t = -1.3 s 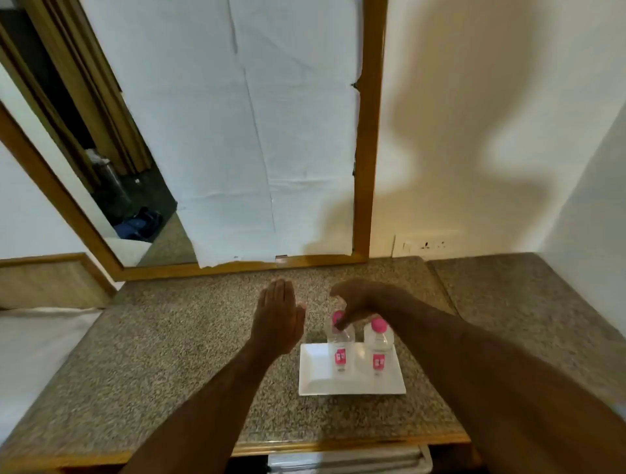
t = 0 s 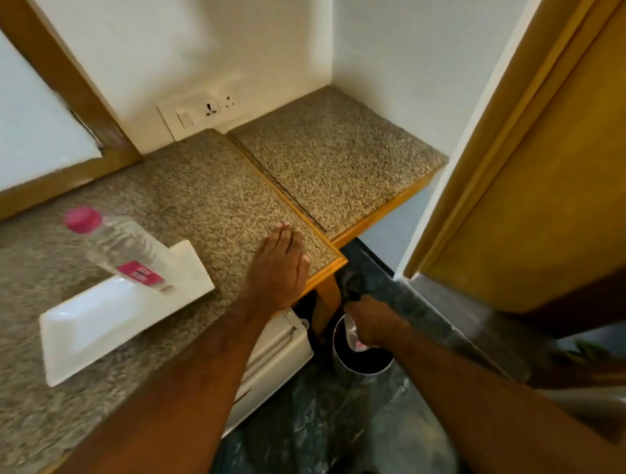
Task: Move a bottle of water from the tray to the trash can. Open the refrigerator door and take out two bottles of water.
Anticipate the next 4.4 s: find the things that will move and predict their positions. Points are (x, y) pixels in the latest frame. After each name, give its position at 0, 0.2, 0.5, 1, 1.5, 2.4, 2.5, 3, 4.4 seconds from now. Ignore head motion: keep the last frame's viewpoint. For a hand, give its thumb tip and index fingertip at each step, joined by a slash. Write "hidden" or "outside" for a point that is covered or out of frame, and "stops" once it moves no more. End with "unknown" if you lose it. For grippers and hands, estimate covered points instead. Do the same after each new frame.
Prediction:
clear water bottle with pink cap: (354, 334) (349, 338) (339, 344) (342, 354) (342, 354) hidden hidden hidden hidden
white mini refrigerator door: (266, 373) (266, 373) (266, 373) (266, 373) (266, 373) (248, 375) (247, 377) (260, 421) (351, 427)
left hand: (301, 255)/(293, 232) (303, 255)/(293, 230) (303, 254)/(289, 233) (302, 263)/(286, 242) (238, 403)/(226, 372) (175, 448)/(166, 434) (176, 454)/(167, 439) (202, 473)/outside (305, 390)/(313, 379)
right hand: (354, 322)/(351, 313) (353, 335)/(349, 323) (346, 347)/(342, 334) (343, 361)/(351, 337) (288, 386)/(283, 375) (208, 418)/(207, 404) (208, 419)/(207, 405) (240, 453)/(246, 460) (321, 441)/(329, 427)

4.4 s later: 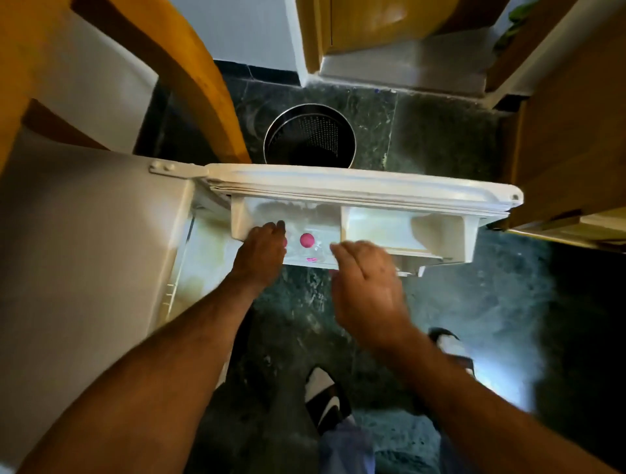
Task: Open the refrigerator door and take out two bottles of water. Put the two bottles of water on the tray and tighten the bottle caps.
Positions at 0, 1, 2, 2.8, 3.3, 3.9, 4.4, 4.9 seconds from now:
white mini refrigerator door: (362, 205) (362, 205) (324, 284) (168, 327) hidden hidden hidden hidden
clear water bottle with pink cap: (285, 250) (258, 286) (253, 424) outside hidden hidden hidden hidden
clear water bottle with pink cap: (310, 249) (351, 263) (375, 280) (261, 352) hidden hidden hidden hidden
left hand: (280, 250)/(280, 232) (246, 280)/(232, 267) (227, 424)/(217, 426) outside unknown
right hand: (334, 276)/(333, 254) (368, 253)/(365, 224) (381, 266)/(317, 267) (207, 351)/(158, 331) unknown

